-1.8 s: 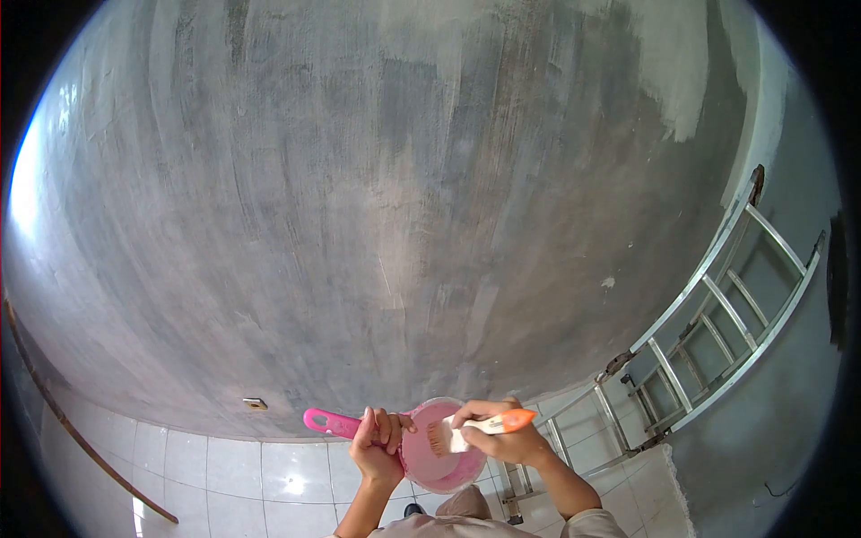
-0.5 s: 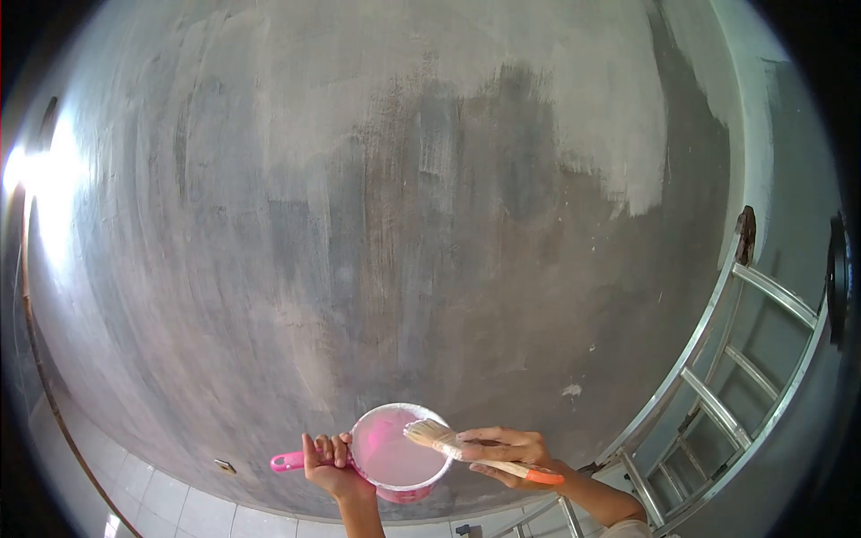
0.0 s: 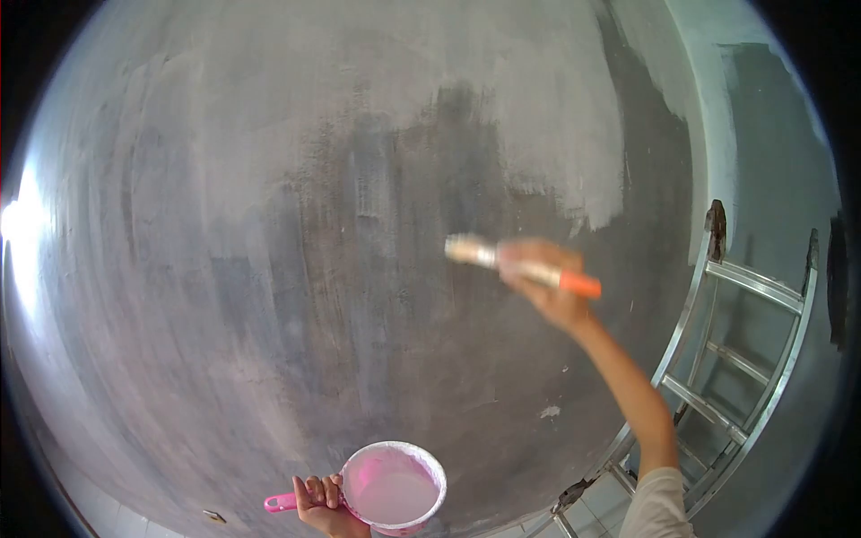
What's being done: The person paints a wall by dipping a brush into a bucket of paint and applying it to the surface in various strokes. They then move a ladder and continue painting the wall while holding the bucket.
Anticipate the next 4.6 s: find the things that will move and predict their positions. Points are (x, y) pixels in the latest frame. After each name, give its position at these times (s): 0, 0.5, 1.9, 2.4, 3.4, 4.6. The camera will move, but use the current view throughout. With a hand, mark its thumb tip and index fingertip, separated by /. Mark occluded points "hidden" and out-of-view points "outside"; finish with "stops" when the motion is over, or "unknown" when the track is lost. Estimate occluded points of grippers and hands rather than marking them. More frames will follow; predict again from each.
pink paint bucket with handle: (393, 486) (410, 475) (459, 481) (465, 474) (468, 392) (457, 475)
paintbrush with orange-tipped handle: (518, 266) (508, 127) (527, 155) (517, 206) (518, 54) (487, 341)
left hand: (288, 480)/(314, 500) (312, 459)/(329, 482) (360, 474)/(381, 497) (367, 479)/(391, 502) (365, 405)/(390, 428) (343, 471)/(371, 494)
right hand: (505, 276)/(503, 261) (506, 136)/(499, 119) (516, 162)/(504, 149) (502, 223)/(497, 213) (496, 67)/(492, 66) (483, 342)/(471, 339)

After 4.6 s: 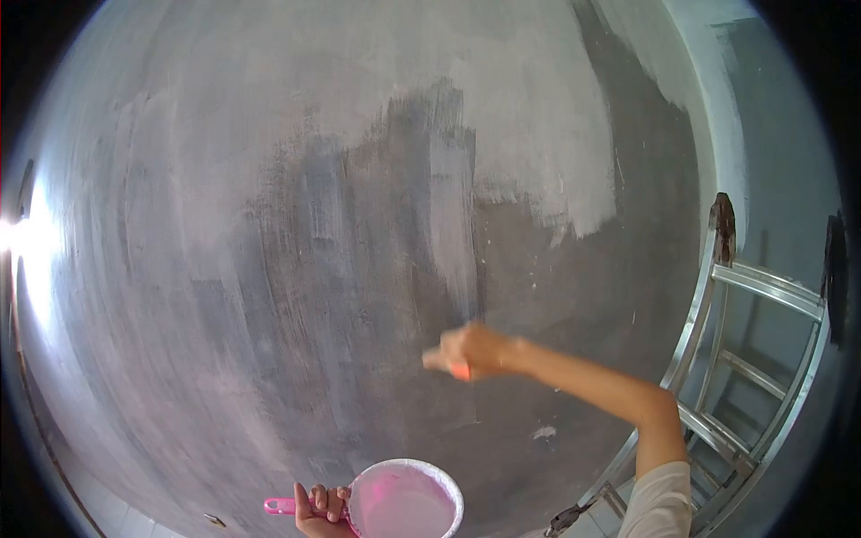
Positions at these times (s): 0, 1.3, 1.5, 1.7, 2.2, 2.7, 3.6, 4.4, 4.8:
pink paint bucket with handle: (405, 502) (417, 507) (419, 505) (424, 504) (426, 505) (420, 503) (396, 506) (397, 514) (398, 514)
paintbrush with orange-tipped handle: (448, 364) (425, 495) (429, 484) (435, 487) (453, 483) (479, 491) (470, 427) (459, 448) (460, 332)
left hand: (290, 484)/(314, 509) (321, 496)/(357, 517) (322, 496)/(358, 516) (325, 494)/(362, 514) (326, 490)/(359, 510) (320, 490)/(351, 507) (295, 502)/(323, 515) (294, 508)/(322, 523) (295, 510)/(324, 526)
right hand: (442, 365)/(430, 361) (417, 514)/(411, 501) (418, 502)/(411, 489) (421, 507)/(414, 494) (441, 498)/(424, 482) (460, 509)/(440, 496) (469, 429)/(458, 416) (459, 443)/(445, 435) (467, 339)/(449, 325)

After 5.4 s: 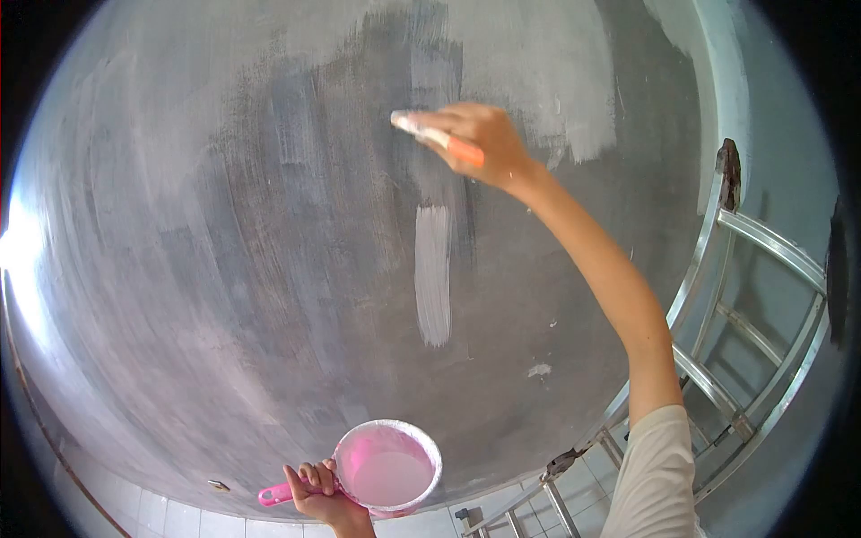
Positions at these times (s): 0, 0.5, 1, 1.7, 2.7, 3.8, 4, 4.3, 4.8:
pink paint bucket with handle: (386, 467) (385, 468) (385, 469) (387, 472) (389, 473) (345, 466) (335, 466) (323, 469) (314, 473)
paintbrush with orange-tipped handle: (436, 137) (427, 287) (443, 377) (477, 382) (434, 317) (422, 393) (402, 341) (389, 297) (383, 279)
left hand: (281, 470)/(310, 487) (281, 471)/(310, 488) (282, 472)/(311, 490) (282, 471)/(311, 490) (283, 476)/(313, 492) (246, 453)/(266, 470) (239, 452)/(258, 471) (232, 451)/(250, 469) (225, 456)/(243, 473)
right hand: (422, 157)/(403, 147) (430, 288)/(424, 282) (440, 370)/(436, 366) (475, 380)/(465, 375) (438, 317)/(427, 306) (424, 398)/(406, 390) (403, 340)/(386, 334) (394, 303)/(371, 290) (382, 276)/(363, 267)

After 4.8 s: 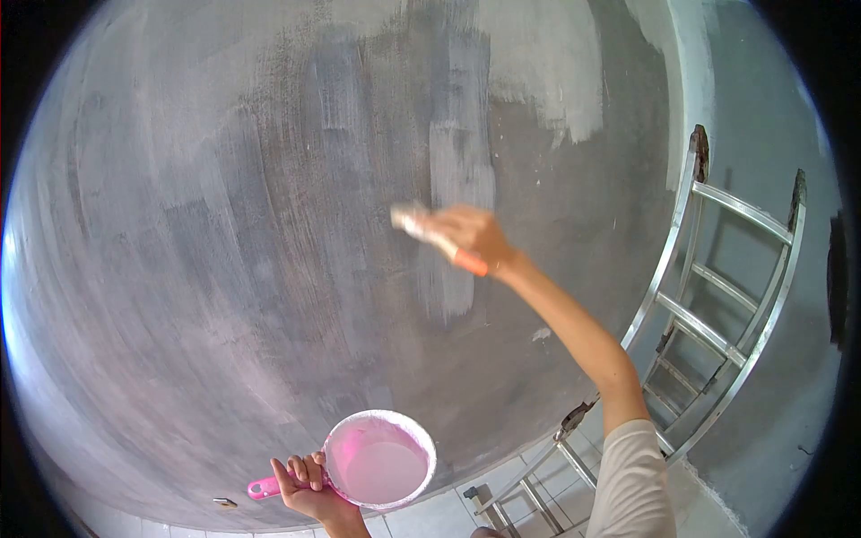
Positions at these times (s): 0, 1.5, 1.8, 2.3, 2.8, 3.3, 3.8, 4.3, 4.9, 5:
pink paint bucket with handle: (379, 459) (405, 438) (423, 425) (459, 415) (474, 417) (476, 421) (487, 418) (518, 403) stops
paintbrush with orange-tipped handle: (439, 239) (496, 150) (501, 219) (551, 79) (545, 153) (554, 205) (561, 134) (575, 328) (522, 385) (532, 372)
left hand: (269, 464)/(299, 479) (295, 447)/(327, 462) (314, 439)/(349, 451) (351, 436)/(389, 447) (365, 435)/(404, 448) (367, 436)/(405, 449) (380, 430)/(419, 445) (409, 413)/(449, 430) (416, 420)/(460, 435) (412, 420)/(455, 435)
right hand: (434, 238)/(420, 228) (485, 145)/(468, 141) (501, 218)/(485, 210) (531, 97)/(525, 86) (542, 156)/(534, 154) (552, 209)/(543, 206) (556, 135)/(547, 125) (570, 349)/(556, 341) (529, 401)/(515, 393) (534, 396)/(516, 384)

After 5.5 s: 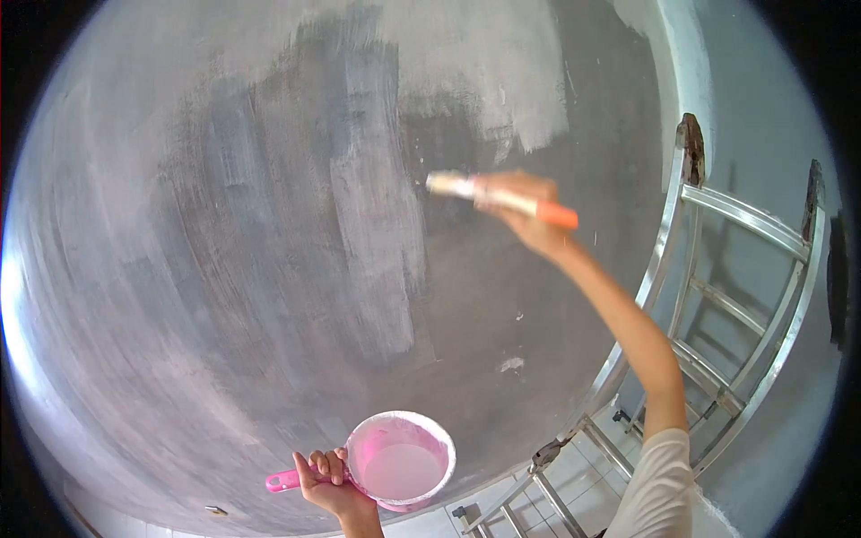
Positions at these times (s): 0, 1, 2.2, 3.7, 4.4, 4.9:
pink paint bucket with handle: (400, 459) (398, 461) (403, 463) (357, 471) (319, 473) (300, 477)
paintbrush with orange-tipped handle: (500, 199) (474, 275) (489, 171) outside (401, 388) (365, 347)
left hand: (290, 457)/(319, 474) (292, 457)/(321, 475) (299, 455)/(327, 474) (253, 470)/(279, 486) (229, 466)/(250, 483) (219, 468)/(238, 483)
right hand: (481, 209)/(475, 192) (467, 267)/(454, 270) (480, 177)/(469, 166) outside (404, 395)/(391, 386) (370, 350)/(350, 339)

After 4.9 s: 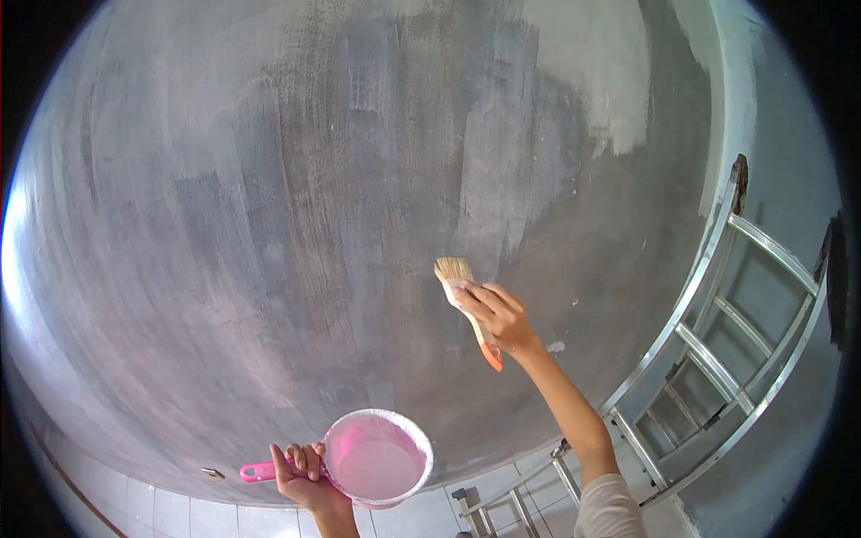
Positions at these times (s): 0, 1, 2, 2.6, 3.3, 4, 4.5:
pink paint bucket with handle: (377, 457) (368, 458) (373, 467) (392, 479) outside outside outside
paintbrush with orange-tipped handle: (468, 312) (445, 365) (496, 419) (665, 511) (707, 474) (695, 482) (718, 464)
left hand: (267, 449)/(295, 467) (261, 447)/(287, 464) (263, 451)/(288, 475) (285, 457)/(309, 482) (322, 529)/outside outside unknown
right hand: (469, 316)/(456, 301) (450, 369)/(440, 355) (495, 422)/(485, 414) (675, 493)/(670, 495) (696, 466)/(713, 458) (689, 467)/(704, 457) (718, 452)/(719, 436)

